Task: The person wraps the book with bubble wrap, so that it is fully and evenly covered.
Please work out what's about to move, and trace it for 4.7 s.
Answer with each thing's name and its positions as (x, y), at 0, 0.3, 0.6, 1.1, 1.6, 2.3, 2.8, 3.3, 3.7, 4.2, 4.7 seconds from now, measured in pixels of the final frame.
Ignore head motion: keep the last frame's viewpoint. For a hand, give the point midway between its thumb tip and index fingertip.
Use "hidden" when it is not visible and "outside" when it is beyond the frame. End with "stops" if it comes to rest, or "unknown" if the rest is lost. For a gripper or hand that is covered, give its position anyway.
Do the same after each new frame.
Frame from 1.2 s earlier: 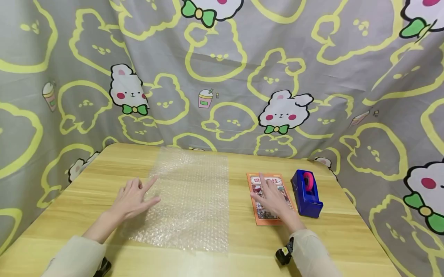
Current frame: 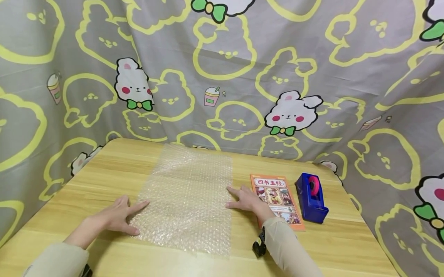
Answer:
clear bubble wrap sheet: (189, 195) (189, 196) (191, 196) (192, 195) (194, 194) (196, 192) stops
left hand: (143, 220) (142, 219) (144, 217) (146, 212) (149, 207) (153, 200) (155, 199) (155, 201) (176, 198) (219, 198) (255, 207)
right hand: (226, 197) (227, 198) (229, 200) (231, 201) (232, 202) (234, 203) (235, 203) (236, 203) (238, 200) (254, 198) (282, 207)

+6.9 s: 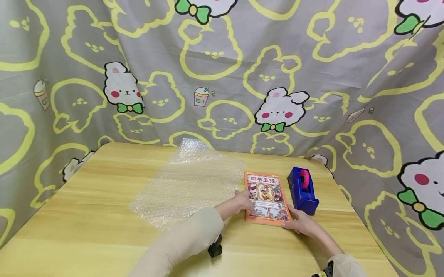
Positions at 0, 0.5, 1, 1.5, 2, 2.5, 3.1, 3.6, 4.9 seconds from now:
orange illustrated book: (266, 197) (267, 197) (266, 194) (263, 181) (245, 170) (224, 170) (206, 174) (200, 178) (199, 183)
left hand: (252, 205) (251, 200) (249, 198) (244, 185) (225, 177) (204, 177) (186, 183) (182, 188) (183, 190)
right hand: (285, 216) (285, 215) (285, 213) (280, 199) (267, 185) (246, 180) (228, 183) (220, 184) (216, 187)

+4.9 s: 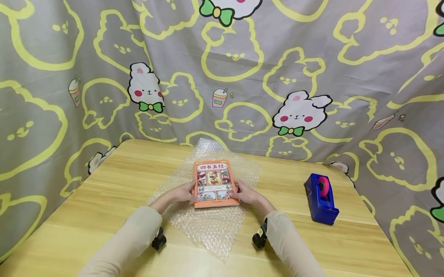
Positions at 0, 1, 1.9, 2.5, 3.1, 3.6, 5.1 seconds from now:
right hand: (230, 189) (230, 192) (233, 188) (234, 206) (232, 227) (232, 226) (231, 202)

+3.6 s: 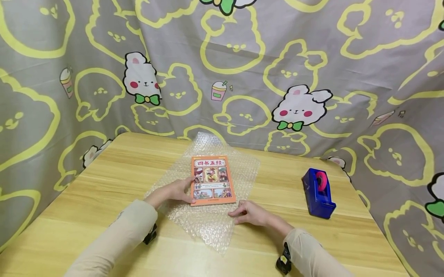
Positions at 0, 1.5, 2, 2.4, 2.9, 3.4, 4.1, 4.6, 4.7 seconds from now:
clear bubble wrap sheet: (206, 187) (206, 180) (206, 180) (206, 180) (207, 180) (207, 180) (211, 184) (216, 189) (217, 191)
orange illustrated book: (212, 179) (212, 179) (212, 179) (212, 179) (212, 179) (211, 180) (215, 184) (221, 190) (222, 192)
left hand: (195, 189) (196, 184) (196, 186) (196, 186) (195, 183) (195, 184) (199, 189) (203, 198) (204, 200)
right hand: (231, 221) (230, 198) (231, 196) (232, 191) (228, 187) (227, 192) (232, 199) (237, 208) (238, 210)

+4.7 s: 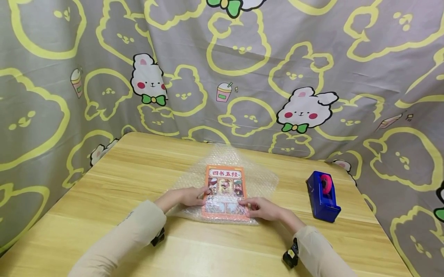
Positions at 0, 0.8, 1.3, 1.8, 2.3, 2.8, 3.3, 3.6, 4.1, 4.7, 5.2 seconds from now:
clear bubble wrap sheet: (221, 192) (227, 198) (227, 198) (227, 197) (226, 198) (226, 197) (228, 196) (228, 197) stops
orange illustrated book: (226, 192) (231, 199) stops
left hand: (208, 200) (213, 205) (216, 205) (218, 209) (217, 209) (217, 210) (218, 209) (218, 208) (220, 213) (221, 213) (226, 201)
right hand: (242, 211) (247, 222) (246, 219) (246, 218) (253, 169) (253, 165) (249, 163) (248, 168) (247, 184) (246, 190) (246, 190)

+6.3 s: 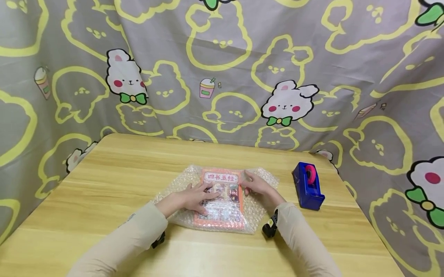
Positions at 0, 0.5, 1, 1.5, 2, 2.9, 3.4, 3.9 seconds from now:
right hand: (243, 177) (255, 173) (256, 181) (269, 201) (267, 197) (244, 186) (229, 192) (229, 189)

